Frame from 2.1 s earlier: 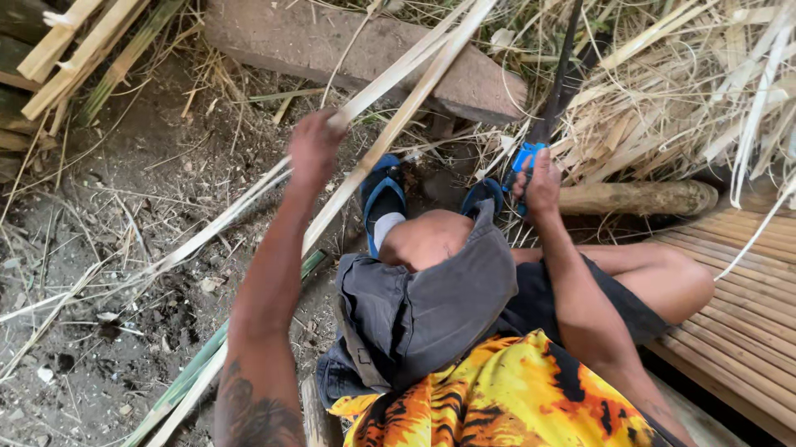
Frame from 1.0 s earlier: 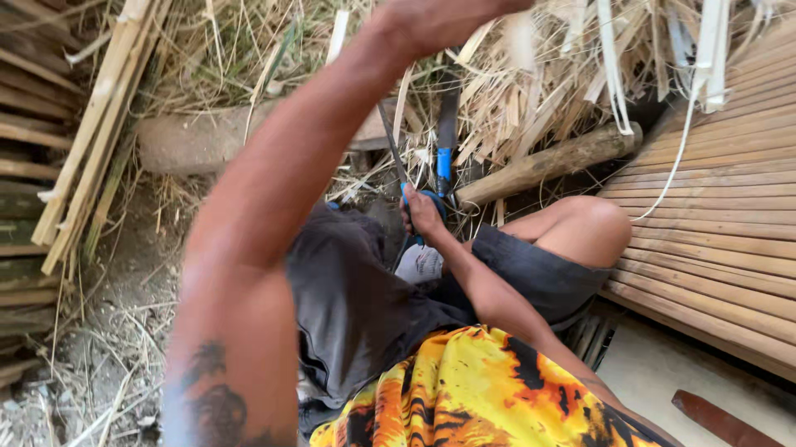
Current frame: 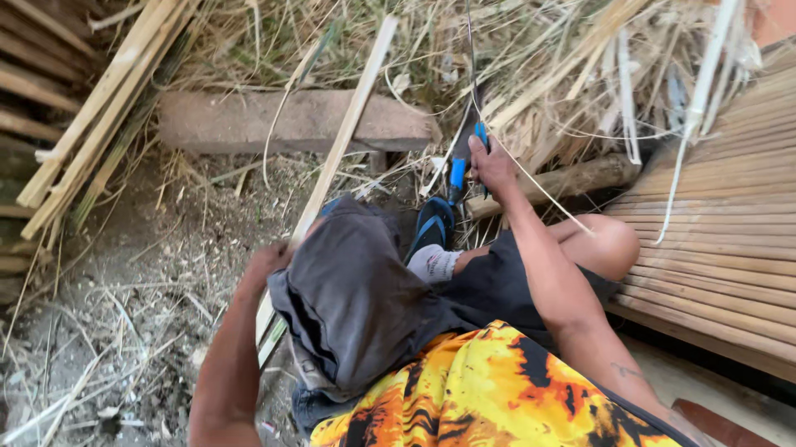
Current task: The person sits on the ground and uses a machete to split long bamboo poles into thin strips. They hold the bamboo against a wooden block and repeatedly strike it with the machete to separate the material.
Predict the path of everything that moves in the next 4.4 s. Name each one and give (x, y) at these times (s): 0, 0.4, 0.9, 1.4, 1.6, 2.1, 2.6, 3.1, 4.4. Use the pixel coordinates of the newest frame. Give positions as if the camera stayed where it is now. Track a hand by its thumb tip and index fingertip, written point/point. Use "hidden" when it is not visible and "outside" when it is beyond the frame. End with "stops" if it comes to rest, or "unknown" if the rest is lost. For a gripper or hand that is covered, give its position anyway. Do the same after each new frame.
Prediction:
machete with blue handle: (474, 81) (486, 67) (431, 135) (416, 119) (342, 160) (395, 109) (336, 214) (376, 121) (507, 42)
long bamboo slat with green skin and pale inside: (311, 214) (295, 229) (279, 241) (299, 220) (305, 220) (290, 245) (293, 250) (288, 250) (278, 289)
left hand: (301, 249)/(293, 243) (301, 244)/(288, 236) (282, 248)/(278, 239) (311, 223)/(306, 225) (324, 211)/(320, 211) (308, 240)/(301, 242) (302, 257)/(298, 257) (310, 241)/(311, 247) (288, 299)/(278, 297)
right hand: (473, 140)/(474, 151) (484, 120)/(475, 137) (452, 191)/(451, 201) (441, 177)/(450, 175) (394, 199)/(411, 188) (411, 151)/(433, 148) (393, 205)/(410, 190) (418, 155)/(440, 149) (496, 63)/(511, 76)

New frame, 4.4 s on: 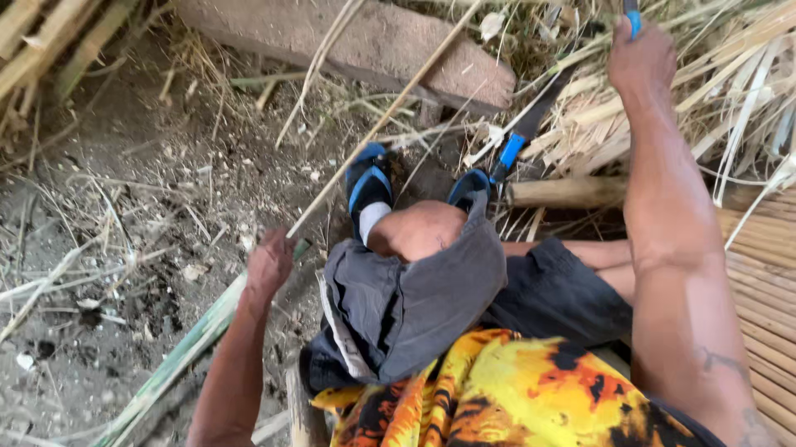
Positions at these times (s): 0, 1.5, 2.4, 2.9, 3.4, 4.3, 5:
machete with blue handle: (631, 7) (425, 68) (432, 81) (514, 16) (488, 13) (458, 51) (481, 72)
long bamboo slat with green skin and pale inside: (296, 227) (334, 180) (295, 221) (283, 198) (189, 167) (220, 73) (332, 153)
left hand: (300, 237)/(289, 232) (362, 161)/(356, 166) (296, 231)/(290, 219) (338, 175)/(346, 179) (216, 121)/(184, 111) (249, 104)/(239, 113) (328, 176)/(321, 165)
right hand: (608, 31)/(616, 50) (461, 138)/(482, 130) (480, 126)/(500, 113) (526, 68)/(551, 61) (501, 74)/(516, 59) (454, 125)/(464, 120) (491, 140)/(503, 124)

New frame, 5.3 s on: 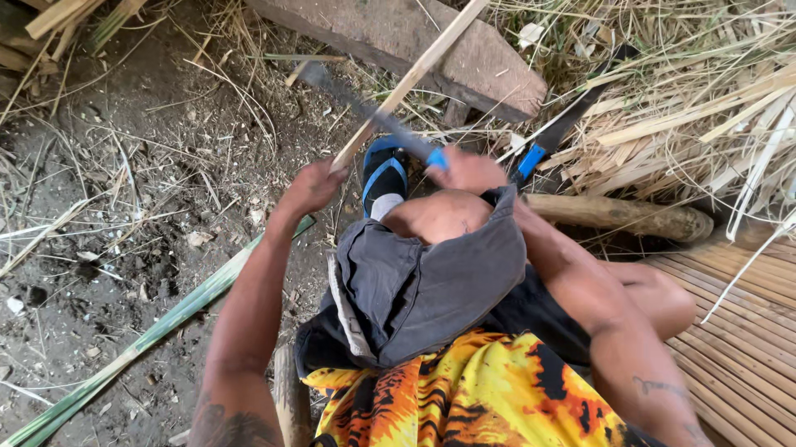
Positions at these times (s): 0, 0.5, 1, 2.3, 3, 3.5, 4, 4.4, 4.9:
machete with blue handle: (383, 120) (370, 148) (402, 133) (472, 54) (428, 104) (384, 120) (419, 88) (553, 22) (420, 87)
long bamboo slat with green skin and pale inside: (348, 149) (346, 159) (336, 179) (342, 160) (298, 189) (341, 144) (332, 162) (330, 166) (376, 115)
left hand: (342, 174)/(338, 183) (340, 174)/(333, 182) (328, 193)/(328, 199) (340, 172)/(329, 171) (248, 241)/(243, 243) (336, 161)/(326, 156) (331, 170)/(323, 174) (299, 202)/(294, 199) (399, 101)/(396, 103)
right hand: (435, 172)/(455, 159) (451, 160)/(472, 143) (469, 145)/(488, 131) (475, 115)/(497, 114) (506, 106)/(528, 103) (447, 160)/(468, 148) (467, 144)/(486, 136) (559, 59)/(581, 72) (475, 126)/(496, 126)

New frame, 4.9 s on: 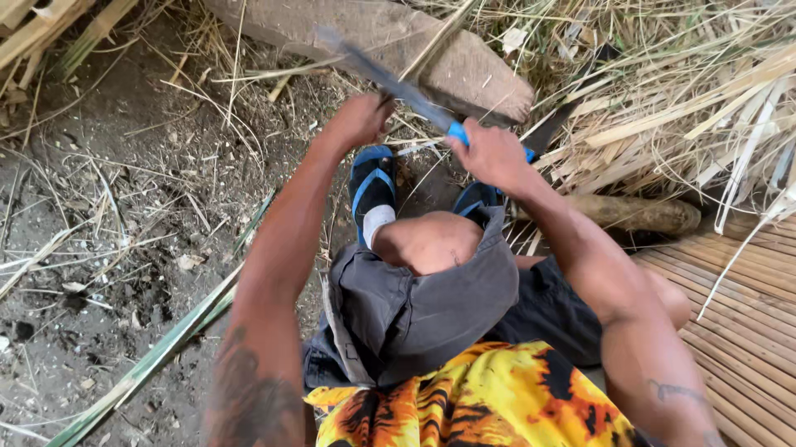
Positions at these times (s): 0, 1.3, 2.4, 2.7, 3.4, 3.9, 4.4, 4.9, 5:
machete with blue handle: (404, 93) (510, 36) (535, 46) (534, 46) (651, 25) (482, 52) (535, 44) (485, 46) (403, 156)
long bamboo slat with green skin and pale inside: (361, 122) (289, 215) (291, 220) (337, 174) (285, 226) (332, 199) (348, 171) (344, 186) (351, 183)
left hand: (384, 107)/(381, 109) (293, 212)/(287, 216) (285, 225)/(283, 207) (392, 148)/(379, 115) (272, 248)/(271, 243) (340, 193)/(335, 213) (392, 120)/(392, 136) (351, 184)/(347, 194) (349, 185)/(347, 191)
right hand: (461, 131)/(482, 131) (510, 98)/(526, 98) (537, 96)/(559, 100) (540, 97)/(557, 105) (619, 41)/(634, 59) (513, 121)/(529, 125) (532, 97)/(549, 104) (501, 130)/(501, 124) (479, 163)/(484, 149)

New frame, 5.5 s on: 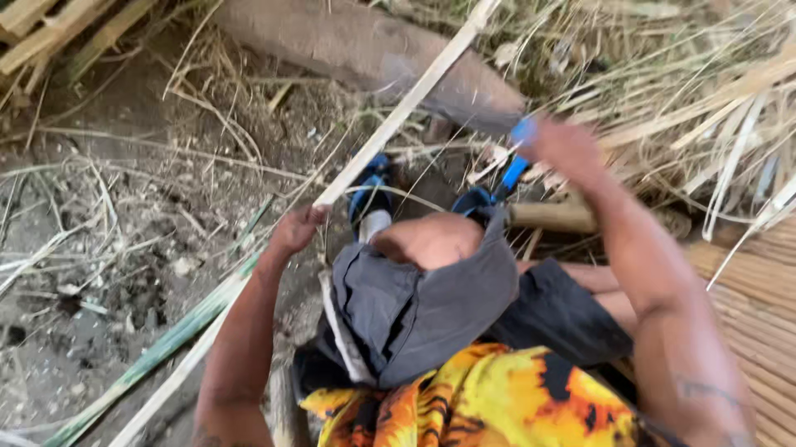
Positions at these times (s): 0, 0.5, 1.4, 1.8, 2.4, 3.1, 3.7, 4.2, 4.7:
machete with blue handle: (466, 109) (358, 188) (611, 33) (401, 147) (520, 56) (568, 82) (585, 47) (589, 52) (516, 66)
long bamboo slat with green skin and pale inside: (317, 209) (298, 209) (302, 212) (318, 211) (318, 235) (306, 204) (306, 204) (313, 207) (315, 217)
left hand: (322, 207)/(318, 214) (315, 200)/(306, 205) (318, 208)/(309, 207) (353, 193)/(331, 185) (324, 233)/(309, 233) (319, 214)/(305, 190) (309, 205)/(308, 193) (317, 207)/(313, 198) (301, 232)/(300, 230)
right hand: (530, 131)/(543, 125) (426, 200)/(438, 181) (588, 66)/(596, 84) (460, 185)/(462, 175) (540, 107)/(563, 112) (551, 134)/(558, 141) (566, 80)/(576, 93) (558, 90)/(567, 96) (511, 111)/(531, 113)

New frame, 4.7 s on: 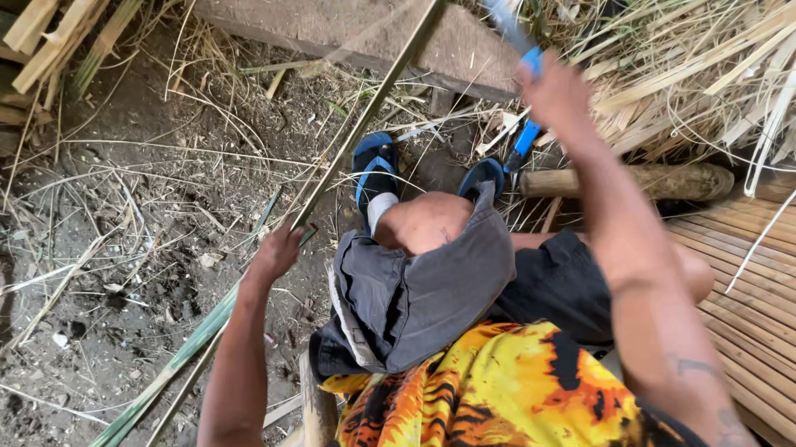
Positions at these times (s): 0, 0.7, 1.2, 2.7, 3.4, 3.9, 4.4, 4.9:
machete with blue handle: (510, 27) (422, 74) (408, 84) (401, 68) (388, 100) (447, 87) (485, 98) (390, 34)
long bamboo slat with green skin and pale inside: (302, 217) (311, 183) (287, 207) (182, 397) stops
bunch of thin bamboo shavings: hidden hidden hidden (268, 219) (270, 222) (122, 156) (765, 66) outside
left hand: (300, 226)/(300, 223) (363, 123)/(359, 110) (313, 188)/(310, 185) (272, 277)/(254, 257) (276, 217)/(274, 203) (145, 157)/(136, 150) (516, 62)/(528, 13) (217, 68)/(215, 60)
right hand: (507, 80)/(531, 79) (464, 133)/(486, 128) (463, 138)/(485, 124) (443, 146)/(458, 146) (385, 196)/(399, 184) (446, 171)/(457, 166) (476, 157)/(482, 153) (413, 130)/(417, 127)

